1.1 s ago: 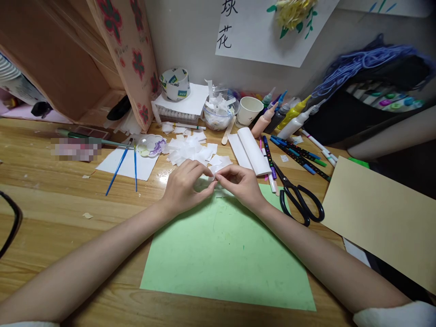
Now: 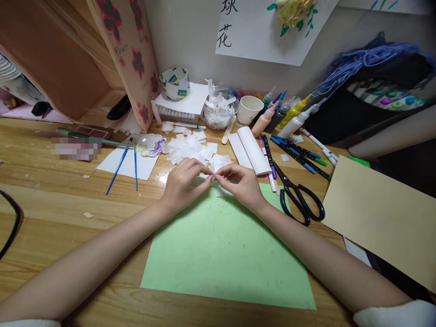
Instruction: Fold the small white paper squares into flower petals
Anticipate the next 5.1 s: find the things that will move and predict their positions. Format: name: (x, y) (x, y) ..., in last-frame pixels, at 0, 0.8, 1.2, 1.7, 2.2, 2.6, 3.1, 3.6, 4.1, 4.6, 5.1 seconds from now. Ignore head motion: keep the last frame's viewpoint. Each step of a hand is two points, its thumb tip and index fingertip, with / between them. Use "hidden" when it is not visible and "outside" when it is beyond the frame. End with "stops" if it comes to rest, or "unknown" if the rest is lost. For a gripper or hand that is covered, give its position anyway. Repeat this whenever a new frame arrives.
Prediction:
small white paper square: (214, 179) (214, 180) (214, 180) (215, 175) (214, 177) (215, 176) (211, 170) (212, 178) stops
left hand: (212, 177)/(212, 176) (211, 179)/(210, 178) (210, 176)/(208, 175) (211, 174)/(203, 181) (210, 176)/(209, 177) (212, 178)/(211, 175) (209, 175)/(209, 175) (211, 176)/(209, 177) (210, 176)/(212, 176) (210, 177)/(209, 179) (211, 178)/(209, 181)

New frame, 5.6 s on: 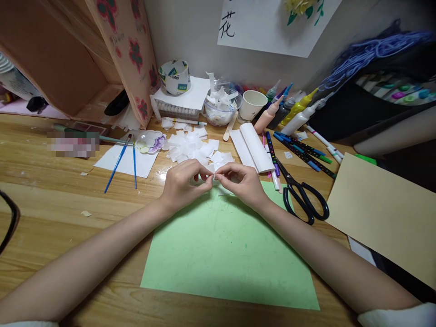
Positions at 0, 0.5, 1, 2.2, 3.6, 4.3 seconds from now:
left hand: (212, 177)/(210, 179) (213, 177)/(212, 176) (212, 176)/(212, 177) (211, 176)/(211, 176) (216, 181)/(212, 176) (208, 168)/(205, 173)

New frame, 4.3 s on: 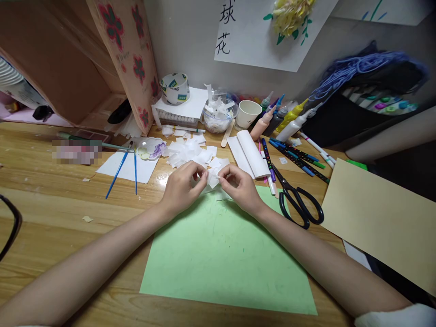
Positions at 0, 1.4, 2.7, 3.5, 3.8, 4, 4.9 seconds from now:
left hand: (206, 174)/(204, 178) (211, 181)/(202, 191) (194, 167)/(193, 178) (205, 171)/(205, 174) (194, 165)/(193, 155) (199, 171)/(201, 172) (203, 169)/(203, 171)
right hand: (219, 180)/(221, 181) (216, 181)/(220, 187) (228, 179)/(235, 190) (224, 175)/(232, 188) (220, 175)/(222, 175) (217, 178)/(215, 183) (219, 176)/(214, 169)

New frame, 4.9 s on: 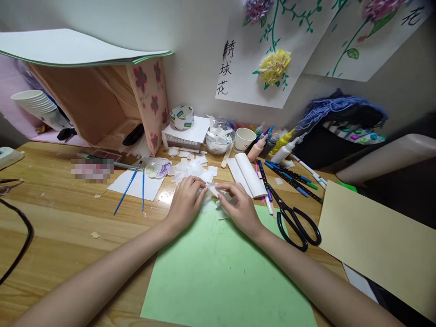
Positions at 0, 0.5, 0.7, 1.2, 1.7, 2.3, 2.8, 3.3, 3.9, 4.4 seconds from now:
small white paper square: (213, 191) (215, 201) (217, 202) (215, 200) (215, 200) (216, 201) (216, 201) (215, 202) (216, 203) (216, 199)
left hand: (206, 189)/(207, 190) (212, 196)/(210, 196) (214, 199)/(214, 196) (211, 196)/(210, 196) (211, 198)/(209, 199) (212, 199)/(210, 201) (212, 200)/(210, 201) (212, 200)/(210, 202) (214, 202)/(211, 202) (208, 197)/(207, 200)
right hand: (220, 195)/(216, 189) (218, 199)/(216, 194) (220, 197)/(216, 196) (218, 199)/(214, 199) (218, 198)/(215, 198) (218, 197)/(217, 199) (218, 198)/(217, 200) (217, 199)/(217, 200) (217, 200)/(218, 202) (221, 199)/(223, 200)

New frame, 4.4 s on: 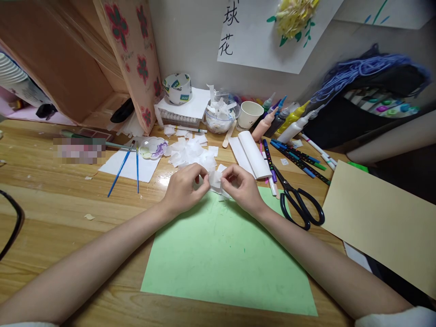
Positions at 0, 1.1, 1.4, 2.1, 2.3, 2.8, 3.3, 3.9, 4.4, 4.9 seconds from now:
left hand: (207, 178)/(206, 181) (211, 176)/(212, 178) (209, 175)/(208, 174) (209, 178)/(208, 179) (210, 179)/(209, 180) (210, 180)/(209, 181) (213, 188)/(210, 190) (208, 181)/(203, 190) (195, 171)/(192, 179) (213, 181)/(211, 181)
right hand: (221, 180)/(223, 181) (219, 180)/(211, 173) (218, 180)/(208, 172) (216, 179)/(210, 177) (216, 179)/(212, 179) (215, 182)/(214, 182) (215, 184)/(217, 185) (217, 182)/(221, 184) (220, 177)/(225, 180) (217, 177)/(217, 180)

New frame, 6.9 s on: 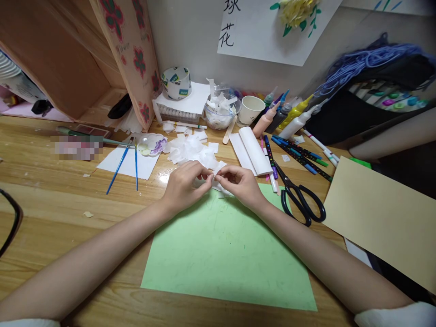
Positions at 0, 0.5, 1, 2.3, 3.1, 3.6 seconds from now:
right hand: (215, 178)/(215, 178) (215, 178)/(216, 179) (215, 179)/(218, 181) (231, 162)/(228, 161) (221, 171)/(220, 174) (220, 172)/(220, 176)

